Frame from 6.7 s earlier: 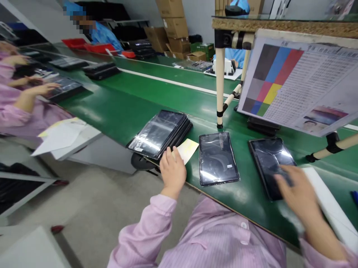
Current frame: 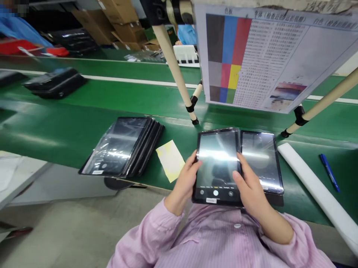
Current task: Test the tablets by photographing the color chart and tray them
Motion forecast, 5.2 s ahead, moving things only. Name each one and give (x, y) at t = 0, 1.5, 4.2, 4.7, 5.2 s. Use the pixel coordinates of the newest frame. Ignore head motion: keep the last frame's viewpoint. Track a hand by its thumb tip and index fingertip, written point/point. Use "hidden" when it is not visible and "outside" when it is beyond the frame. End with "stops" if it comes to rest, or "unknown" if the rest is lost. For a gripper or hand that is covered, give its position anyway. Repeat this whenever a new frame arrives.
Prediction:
white foam strip: (319, 195) (319, 195) hidden hidden (308, 195)
black tablet: (218, 167) (212, 155) stops
black tablet: (260, 162) (262, 162) (260, 173) stops
left hand: (202, 160)/(201, 149) (246, 200)/(249, 165) (204, 198)/(209, 188) (216, 202)/(221, 194) (246, 211)/(254, 203)
right hand: (233, 171)/(236, 154) (283, 154)/(278, 148) unknown

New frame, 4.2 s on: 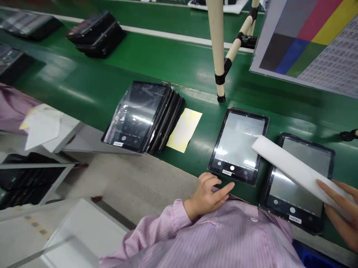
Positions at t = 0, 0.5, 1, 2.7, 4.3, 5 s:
white foam strip: hidden hidden (353, 219) outside stops
black tablet: (239, 146) (239, 146) (239, 146) (232, 141) (350, 136) (308, 170)
left hand: (225, 192)/(232, 184) (237, 200)/(245, 194) (270, 218)/(283, 214) (216, 163)/(205, 132) (275, 198)/(238, 158) (230, 171)/(229, 138)

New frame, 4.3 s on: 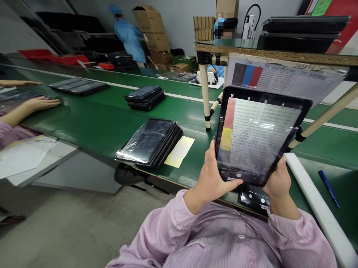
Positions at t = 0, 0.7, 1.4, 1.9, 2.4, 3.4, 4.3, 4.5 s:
black tablet: (258, 136) (245, 151) (223, 159) (219, 157) stops
black tablet: (256, 197) (256, 197) (256, 197) (276, 174) (276, 178) (260, 135) (260, 139) (261, 143)
left hand: (241, 179)/(211, 140) (210, 155)/(210, 143) (209, 153)/(209, 149) (250, 205)/(247, 184) (255, 180)/(255, 169) (243, 176)/(212, 141) (234, 175)/(211, 144) (233, 181)/(207, 146)
right hand: (282, 154)/(263, 149) (288, 163)/(283, 135) (301, 172)/(301, 159) (287, 196)/(287, 189) (287, 176)/(283, 171) (288, 147)/(261, 140) (289, 154)/(261, 149) (289, 163)/(266, 151)

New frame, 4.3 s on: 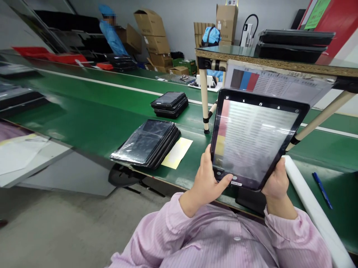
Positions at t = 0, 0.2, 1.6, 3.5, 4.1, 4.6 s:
black tablet: (255, 140) (256, 143) (264, 175) (261, 184) (247, 166) (219, 159)
left hand: (231, 175)/(209, 144) (229, 181)/(205, 147) (236, 168)/(234, 158) (234, 177)/(236, 166) (233, 173)/(232, 154) (205, 152)/(206, 149)
right hand: (283, 156)/(257, 151) (283, 163)/(261, 153) (304, 169)/(294, 153) unknown

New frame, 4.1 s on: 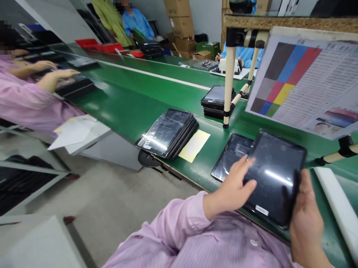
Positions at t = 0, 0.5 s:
black tablet: (273, 177) (238, 160)
left hand: (255, 183)/(255, 160) (223, 151)/(224, 146)
right hand: (307, 190)/(302, 172) (256, 164)/(259, 159)

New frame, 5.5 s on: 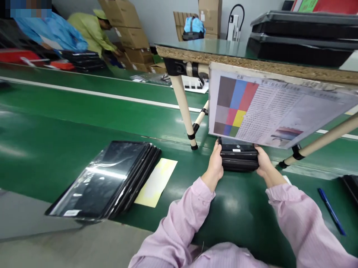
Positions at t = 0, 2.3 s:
left hand: (220, 144)/(221, 138) (189, 253)/(196, 235)

